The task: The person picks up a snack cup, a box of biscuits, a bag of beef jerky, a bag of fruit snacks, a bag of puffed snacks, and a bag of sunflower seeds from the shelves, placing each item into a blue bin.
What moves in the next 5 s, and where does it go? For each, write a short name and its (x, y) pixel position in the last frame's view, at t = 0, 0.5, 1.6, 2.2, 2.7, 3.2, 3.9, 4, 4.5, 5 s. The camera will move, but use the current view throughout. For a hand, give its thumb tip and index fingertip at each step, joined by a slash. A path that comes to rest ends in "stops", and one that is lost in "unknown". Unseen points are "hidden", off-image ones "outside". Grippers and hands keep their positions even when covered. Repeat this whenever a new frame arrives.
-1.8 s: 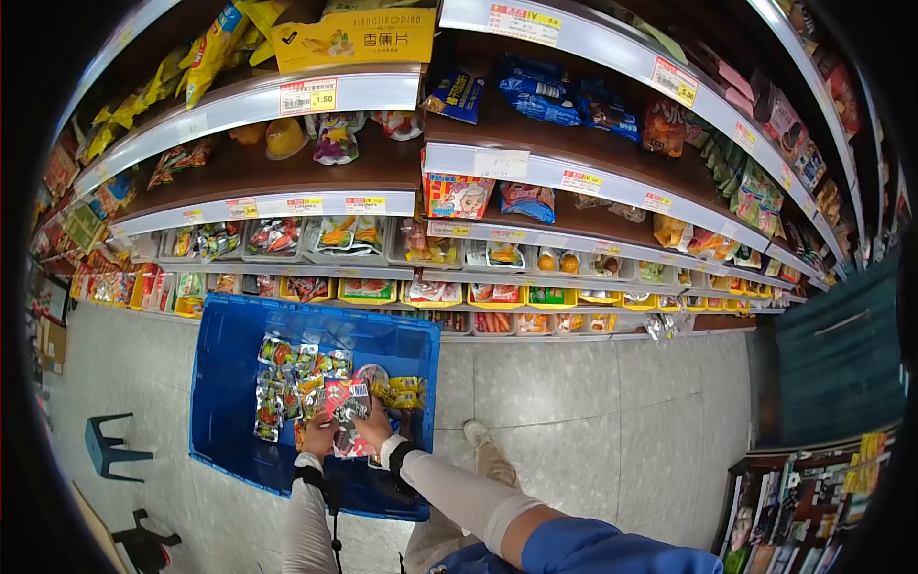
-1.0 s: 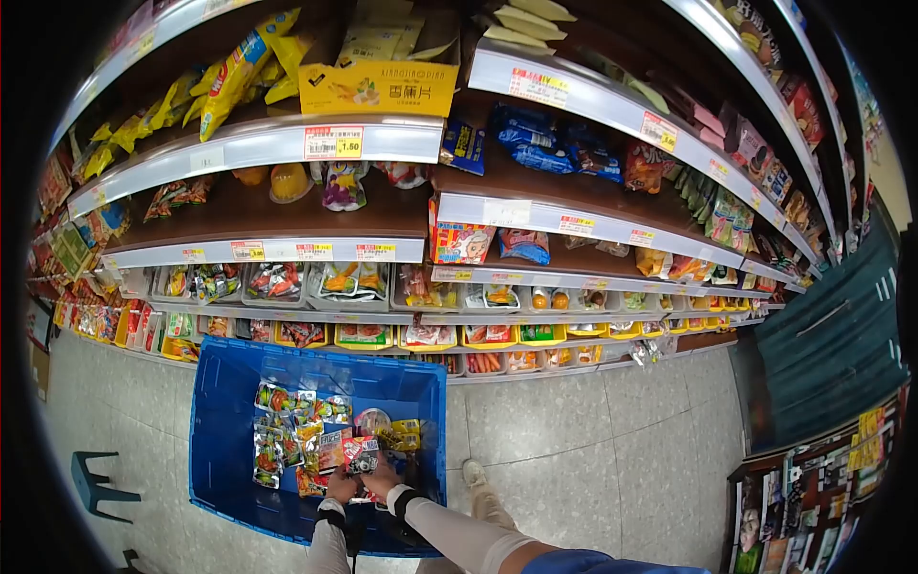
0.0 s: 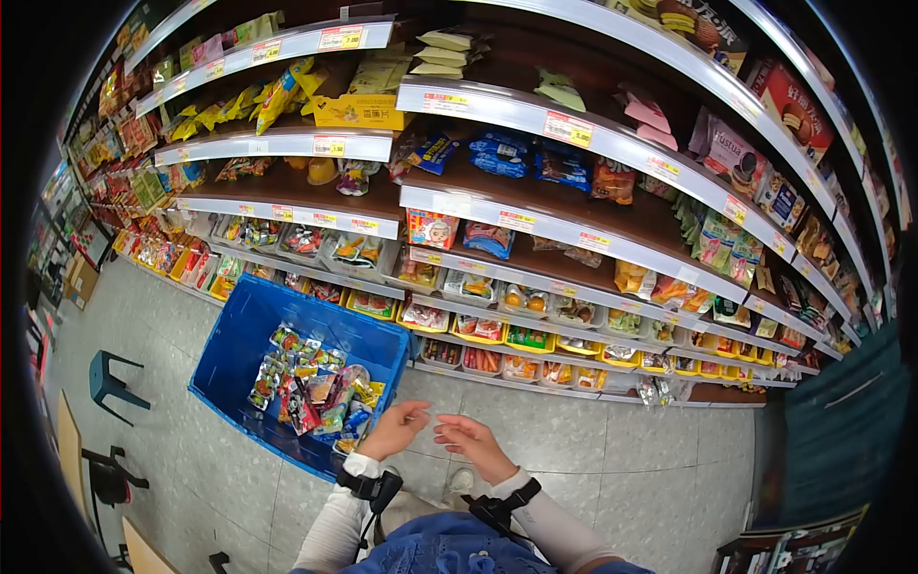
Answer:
blue cartoon fries snack bag: (488, 238) (488, 238) (488, 238) (488, 238) (488, 238) (484, 244) (484, 308) (477, 325) (451, 362) (347, 375)
left hand: (427, 420)/(428, 406) (509, 428)/(510, 414) (472, 291)/(467, 272) (456, 262)/(456, 242) (458, 258)/(458, 241) (469, 237)/(465, 247) (472, 328)/(470, 322) (469, 349)/(461, 335) (436, 398)/(430, 366) (332, 400)/(331, 371)
right hand: (448, 430)/(438, 419) (533, 434)/(525, 422) (518, 307)/(517, 298) (509, 251)/(515, 246) (507, 250)/(510, 244) (504, 243)/(505, 246) (507, 341)/(510, 324) (501, 358)/(507, 339) (460, 399)/(473, 371) (360, 391)/(374, 370)

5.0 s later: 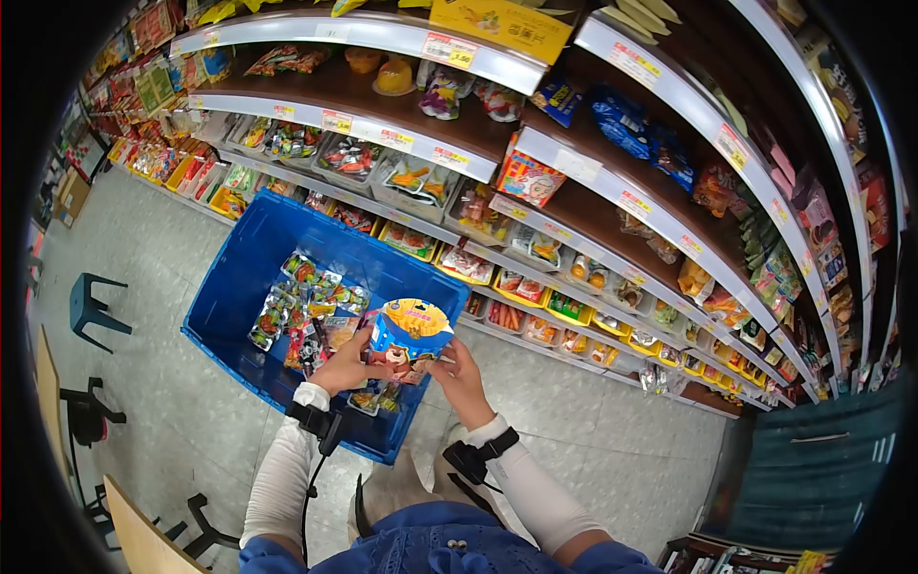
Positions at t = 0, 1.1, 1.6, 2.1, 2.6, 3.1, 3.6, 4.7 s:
blue cartoon fries snack bag: (407, 339) (372, 353) (406, 330) (406, 330) (406, 330) hidden hidden hidden
left hand: (394, 374)/(388, 333) (364, 375)/(353, 362) (361, 359)/(360, 348) (393, 367)/(393, 352) (582, 429)/(584, 408) (662, 467)/(665, 447) (713, 449)/(714, 436) (822, 338)/(825, 326)
right hand: (428, 364)/(442, 336) (370, 366)/(386, 362) (375, 356)/(376, 348) (410, 389)/(400, 374) (610, 446)/(594, 425) (696, 471)/(692, 457) (724, 460)/(724, 449) (813, 359)/(818, 350)

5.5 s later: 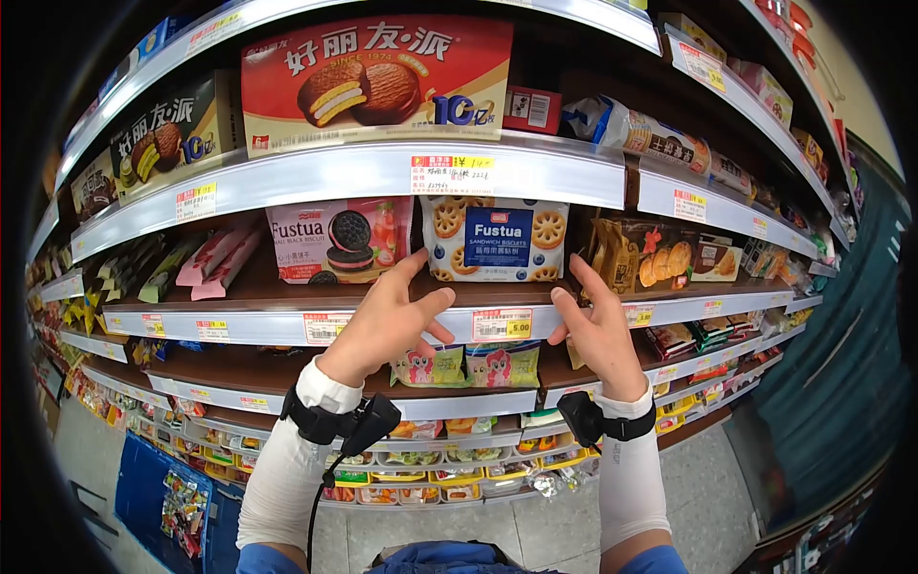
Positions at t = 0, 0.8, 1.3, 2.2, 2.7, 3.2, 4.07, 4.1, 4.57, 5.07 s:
white and blue Fustua biscuit pack: (496, 238) (494, 238) (495, 252) (507, 282) (500, 337) (486, 380) (431, 405) (428, 404) (404, 404) (408, 402)
left hand: (449, 295)/(422, 264) (460, 291)/(440, 258) (455, 305)/(445, 257) (475, 374)/(462, 298) (445, 396)/(416, 336) (433, 413)/(412, 375) (403, 436)/(388, 398) (400, 434)/(385, 398) (362, 424)/(357, 393) (367, 423)/(361, 386)
right hand: (560, 294)/(575, 267) (556, 292)/(562, 265) (564, 312)/(572, 270) (582, 352)/(601, 305) (555, 380)/(568, 347) (539, 413)/(549, 383) (505, 426)/(510, 395) (504, 427)/(509, 395) (525, 391)/(523, 366) (531, 341)/(539, 310)

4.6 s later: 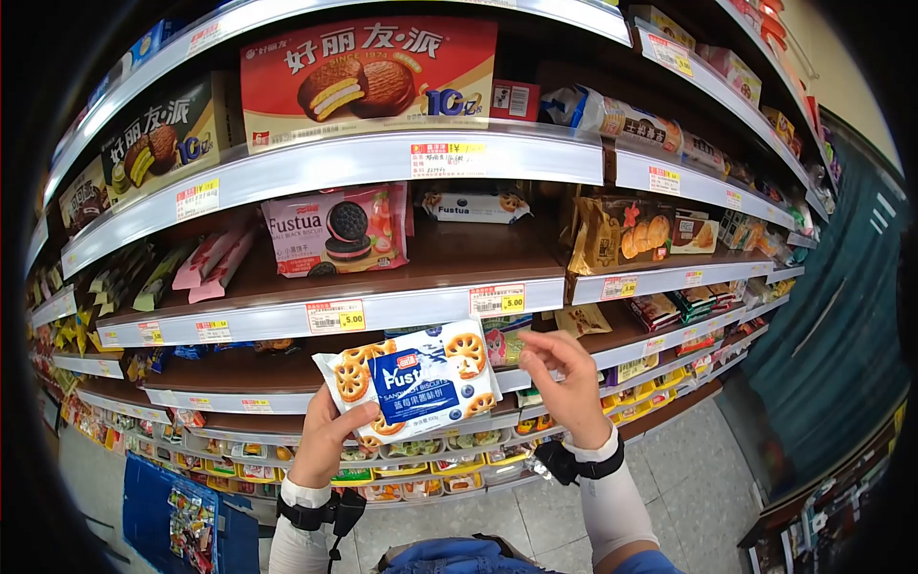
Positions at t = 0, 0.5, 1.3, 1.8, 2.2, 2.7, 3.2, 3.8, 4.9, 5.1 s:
white and blue Fustua biscuit pack: (410, 383) (415, 380) (418, 376) (417, 379) (415, 381) (405, 379) (406, 377) (399, 380) (391, 443) (371, 470)
small price tag: (496, 300) (496, 300) (496, 300) (496, 300) (496, 300) (506, 271) (509, 249) (487, 263) stops
left hand: (374, 404)/(365, 377) (379, 402)/(368, 369) (383, 394)/(371, 365) (384, 399)/(371, 368) (377, 401)/(365, 369) (370, 400)/(357, 365) (370, 398)/(357, 365) (364, 403)/(351, 369) (345, 468)/(341, 443) (317, 496)/(313, 463)
right hand: (526, 359)/(522, 335) (527, 313)/(532, 283) (522, 310)/(527, 284) (525, 295)/(529, 289) (526, 290)/(531, 286) (543, 269)/(547, 263) (536, 261)/(529, 251) (514, 264)/(511, 256) (461, 443)/(449, 405) (446, 468)/(437, 427)

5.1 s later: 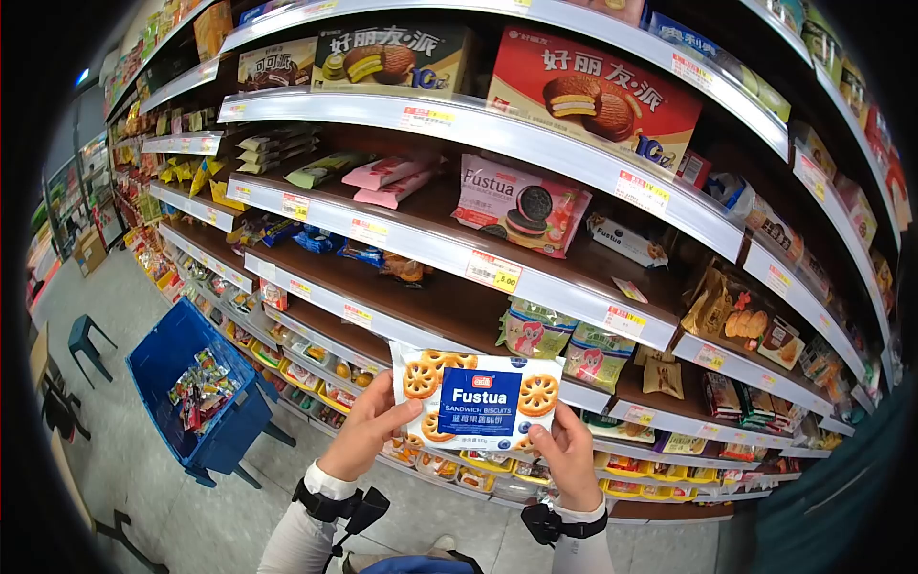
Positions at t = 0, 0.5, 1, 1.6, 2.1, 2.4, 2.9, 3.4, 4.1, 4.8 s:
white and blue Fustua biscuit pack: (478, 399) (299, 440) (240, 397) (176, 367) (184, 397) (201, 415) stops
left hand: (417, 399)/(419, 375) (240, 437)/(255, 415) (204, 390)/(215, 386) (160, 361)/(165, 362) (176, 389)/(178, 386) (192, 409)/(193, 405) (190, 398)/(192, 393) (153, 370)/(160, 366) (253, 499)/(265, 492) (477, 524)/(485, 518)
right hand: (530, 430)/(536, 396) (343, 478)/(365, 445) (264, 427)/(279, 410) (185, 382)/(194, 381) (180, 402)/(188, 408) (194, 418)/(202, 424) (179, 406)/(190, 407) (175, 410)/(181, 405) outside outside

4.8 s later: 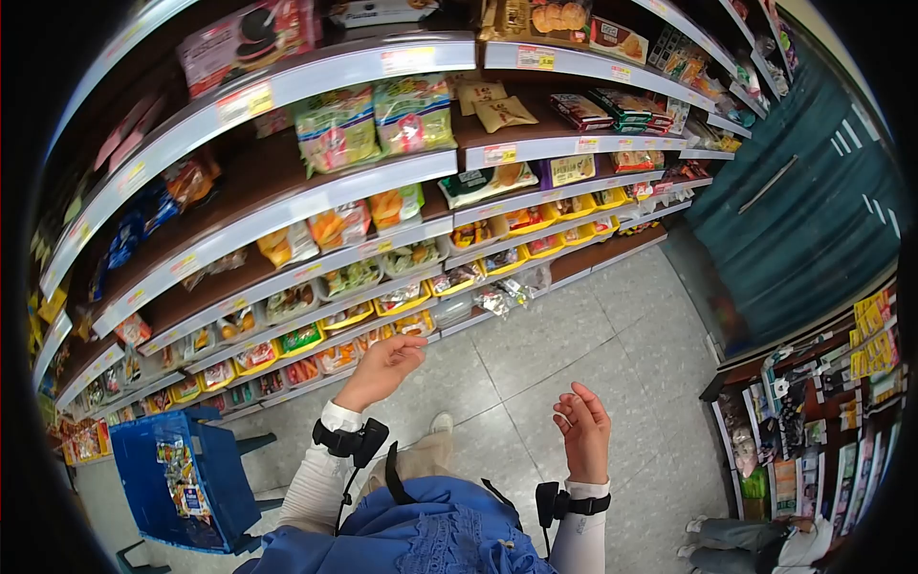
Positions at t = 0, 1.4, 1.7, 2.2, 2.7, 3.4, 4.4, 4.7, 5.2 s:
beige and green beef jerky bag: hidden (612, 195) (612, 195) (612, 195) (616, 195) (621, 197) (643, 202) (645, 204) (668, 188)
left hand: (420, 357)/(424, 345) (636, 242)/(632, 240) (651, 227)/(648, 226) (614, 201)/(607, 202) (606, 196)/(603, 199) (606, 198)/(609, 204) (639, 202)/(635, 204) (642, 202)/(638, 204) (669, 189)/(664, 190)
right hand: (576, 400)/(574, 386) (686, 264)/(680, 259) (692, 258)/(688, 254) (674, 218)/(669, 216) (659, 207)/(652, 205) (645, 205)/(638, 206) (658, 210)/(652, 209) (662, 212)/(656, 211) (687, 187)/(681, 185)

